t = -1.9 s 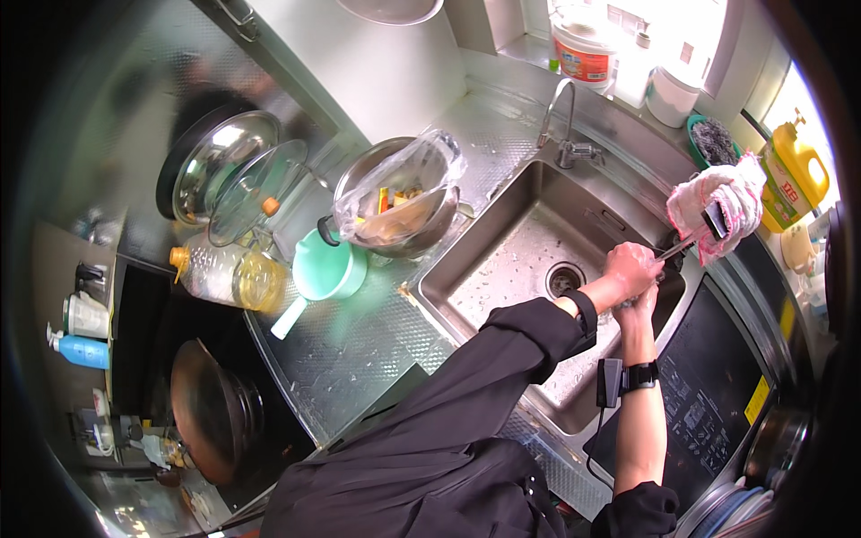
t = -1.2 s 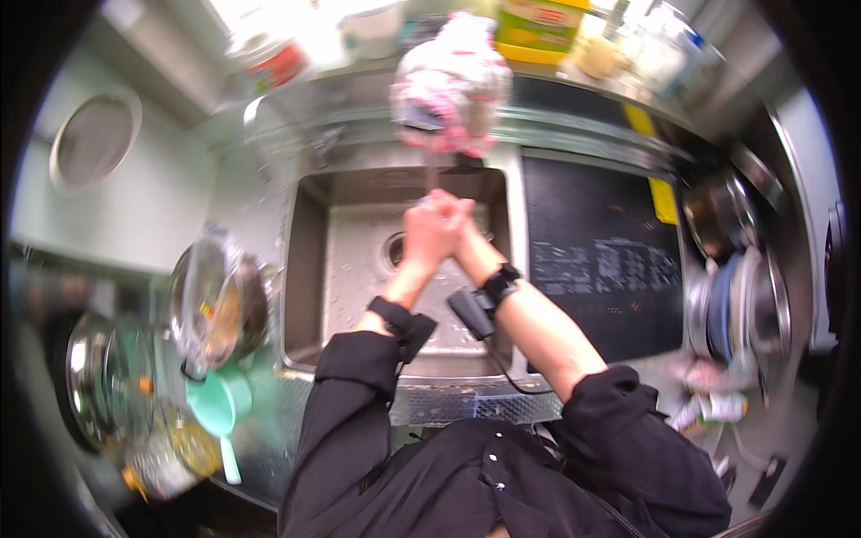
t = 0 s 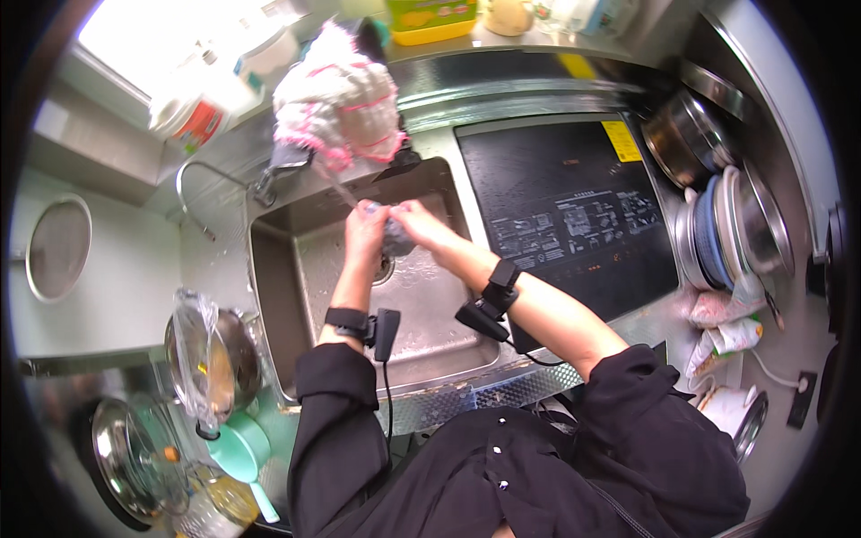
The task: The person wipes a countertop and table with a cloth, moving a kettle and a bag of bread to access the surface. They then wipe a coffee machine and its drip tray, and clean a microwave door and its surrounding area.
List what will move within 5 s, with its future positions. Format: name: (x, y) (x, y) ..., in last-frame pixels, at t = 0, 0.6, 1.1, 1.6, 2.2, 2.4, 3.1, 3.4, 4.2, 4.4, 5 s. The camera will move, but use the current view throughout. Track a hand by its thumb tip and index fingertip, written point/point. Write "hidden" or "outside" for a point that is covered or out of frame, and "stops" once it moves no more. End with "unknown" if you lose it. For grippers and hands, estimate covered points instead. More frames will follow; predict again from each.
green and white striped cloth: (393, 231) (386, 254) (393, 272) (398, 264) (390, 277) (392, 284) (429, 304) (441, 287) (406, 496) (431, 537) outside
left hand: (386, 209)/(384, 211) (374, 218)/(376, 222) (380, 243)/(388, 244) (393, 272)/(399, 250) (394, 274)/(390, 275) (395, 283)/(391, 285) (396, 313)/(390, 287) (444, 309)/(432, 279) (394, 518)/(391, 518) outside outside
right hand: (395, 206)/(397, 214) (377, 205)/(363, 231) (399, 279)/(396, 267) (402, 299)/(400, 291) (398, 271)/(397, 267) (397, 276)/(397, 270) (436, 315)/(445, 287) (446, 295)/(439, 281) (419, 484)/(402, 477) (435, 519)/(418, 519) outside

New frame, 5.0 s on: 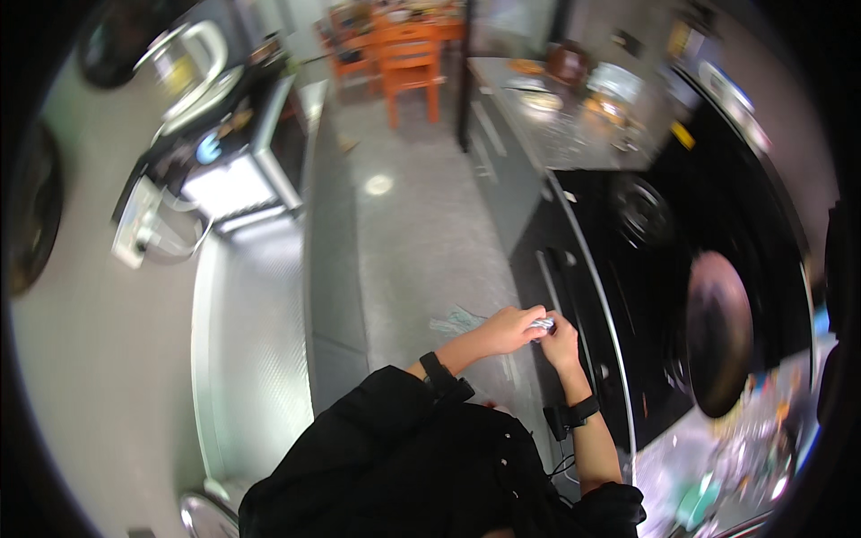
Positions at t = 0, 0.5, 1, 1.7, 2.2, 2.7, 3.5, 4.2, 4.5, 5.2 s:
green and white striped cloth: (542, 324) (395, 277) (250, 395) (300, 437) (244, 412) (236, 285) (251, 404) (247, 248) (301, 240) (295, 299)
left hand: (543, 334)/(538, 323) (379, 278)/(377, 274) (240, 420)/(237, 404) (310, 424)/(293, 440) (257, 393)/(240, 407) (264, 273)/(242, 274) (269, 396)/(251, 407) (278, 236)/(260, 236) (326, 252)/(315, 242) (315, 309)/(297, 293)
right hand: (541, 329)/(543, 320) (426, 262)/(418, 257) (389, 266)/(376, 270) (394, 234)/(389, 238) (399, 234)/(394, 237) (453, 230)/(450, 232) (409, 243)/(403, 245) (467, 246)/(466, 249) (439, 228)/(436, 230) (437, 176)/(429, 176)

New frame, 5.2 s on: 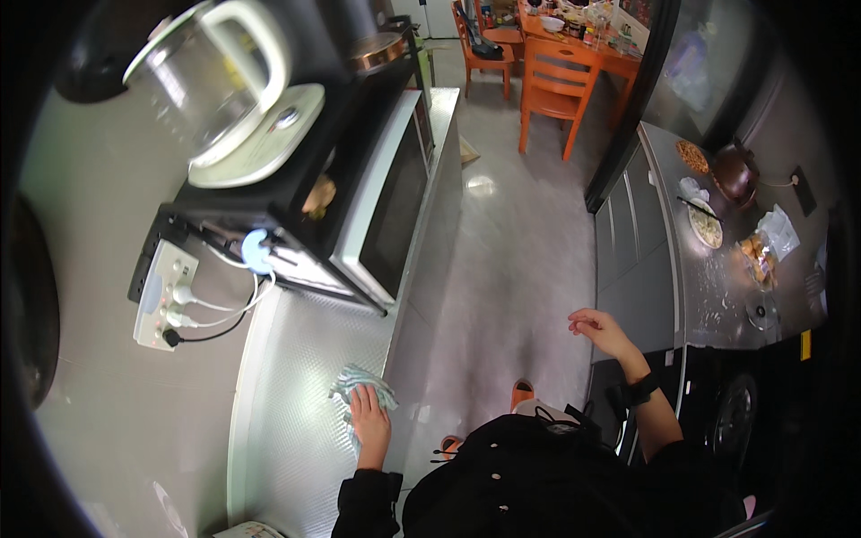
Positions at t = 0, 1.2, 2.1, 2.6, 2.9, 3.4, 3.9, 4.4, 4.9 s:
green and white striped cloth: (362, 391) (562, 160) (657, 144) (664, 166) (664, 167) (664, 167) (665, 171) (674, 223) (688, 285)
white bowl of food with chopsticks: (704, 223) (704, 223) (704, 223) (706, 225) (704, 231) (703, 231) (707, 256) (710, 286) (716, 336)
left hand: (382, 409)/(366, 387) (548, 139)/(554, 145) (656, 133)/(660, 140) (662, 172)/(668, 174) (661, 171)/(667, 174) (662, 171)/(668, 174) (654, 171)/(661, 175) (663, 233)/(669, 235) (679, 296)/(684, 301)
right hand: (577, 327)/(569, 320) (665, 252)/(662, 251) (674, 234)/(672, 235) (675, 233)/(681, 238) (674, 235)/(680, 245) (676, 235)/(680, 248) (680, 277)/(682, 286) (686, 314)/(688, 322) (685, 365)/(685, 375)

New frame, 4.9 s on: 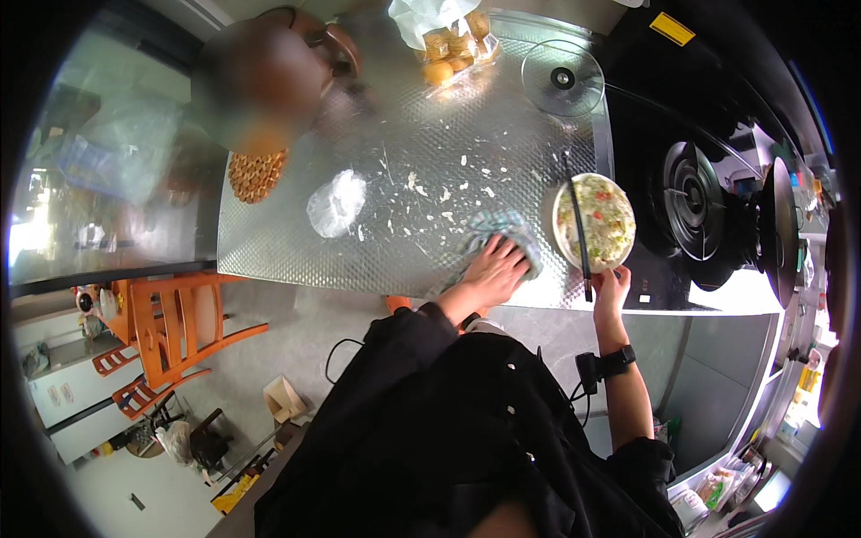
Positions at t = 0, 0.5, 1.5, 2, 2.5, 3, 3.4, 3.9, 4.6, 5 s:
green and white striped cloth: (498, 242) (446, 151) (419, 184) (462, 241) (319, 255) (391, 218) (402, 231) (384, 281) (643, 417) (705, 405)
left hand: (522, 281)/(525, 262) (485, 164)/(465, 149) (454, 198)/(445, 184) (456, 254)/(467, 249) (341, 263)/(341, 247) (427, 234)/(424, 227) (419, 257)/(425, 245) (350, 261)/(371, 245) (656, 402)/(662, 391) (717, 390)/(719, 389)
right hand: (603, 266)/(612, 263) (636, 301)/(634, 294) (646, 300)/(647, 292) (643, 293)/(643, 284) (636, 282)/(637, 272) (636, 290)/(637, 283) (651, 304)/(651, 296) (629, 412)/(631, 406) (640, 486)/(643, 482) (664, 481)/(666, 478)

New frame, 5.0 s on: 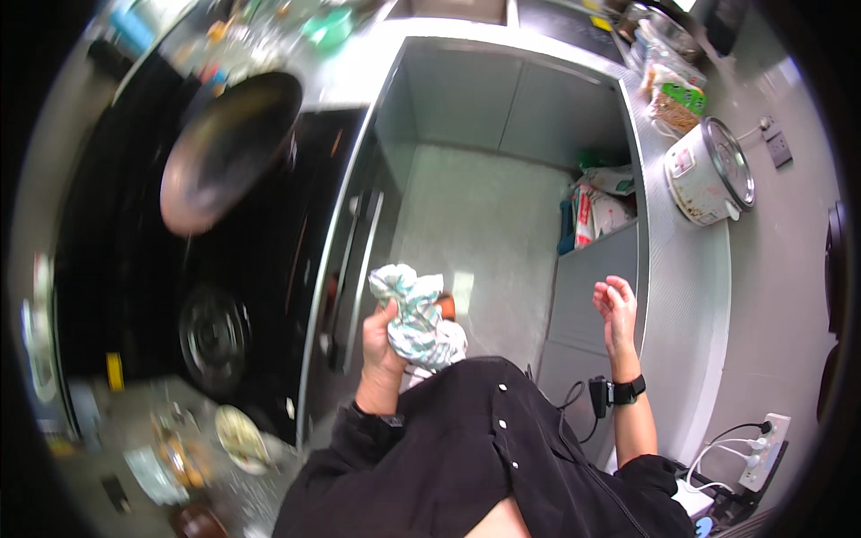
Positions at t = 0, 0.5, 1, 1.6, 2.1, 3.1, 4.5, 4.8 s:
green and white striped cloth: (418, 316) (444, 54) outside outside outside (408, 284) outside outside
left hand: (389, 300)/(401, 277) (428, 37)/(435, 31) outside outside outside (401, 307)/(405, 310) outside outside
right hand: (610, 286)/(608, 279) (641, 199)/(640, 196) (624, 94)/(623, 92) (608, 73)/(608, 74) (592, 38)/(590, 37) (403, 275)/(406, 284) (275, 519)/(277, 521) (254, 523)/(255, 524)

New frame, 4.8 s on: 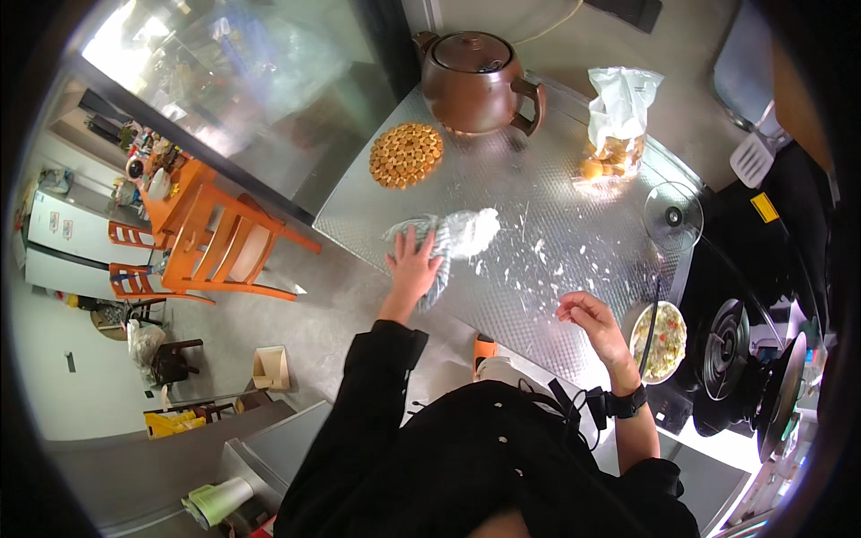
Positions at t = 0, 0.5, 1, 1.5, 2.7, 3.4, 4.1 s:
green and white striped cloth: (421, 249) (356, 230) (350, 212) (401, 136) (451, 154) (374, 164) (505, 163)
round wooden trivet: (406, 155) (406, 155) (427, 167) (491, 210) (537, 241) (544, 255) (545, 259)
round wooden trivet: hidden hidden (413, 167) (447, 197) (528, 207) (519, 218) (519, 218)
left hand: (439, 261)/(432, 236) (369, 230)/(356, 208) (358, 218)/(348, 194) (416, 142)/(411, 121) (475, 165)/(470, 143) (386, 176)/(384, 153) (513, 175)/(523, 159)
right hand: (573, 312)/(562, 303) (453, 209)/(446, 187) (404, 203)/(405, 172) (460, 244)/(463, 218) (528, 247)/(536, 218) (543, 283)/(552, 257) (547, 309)/(558, 286)

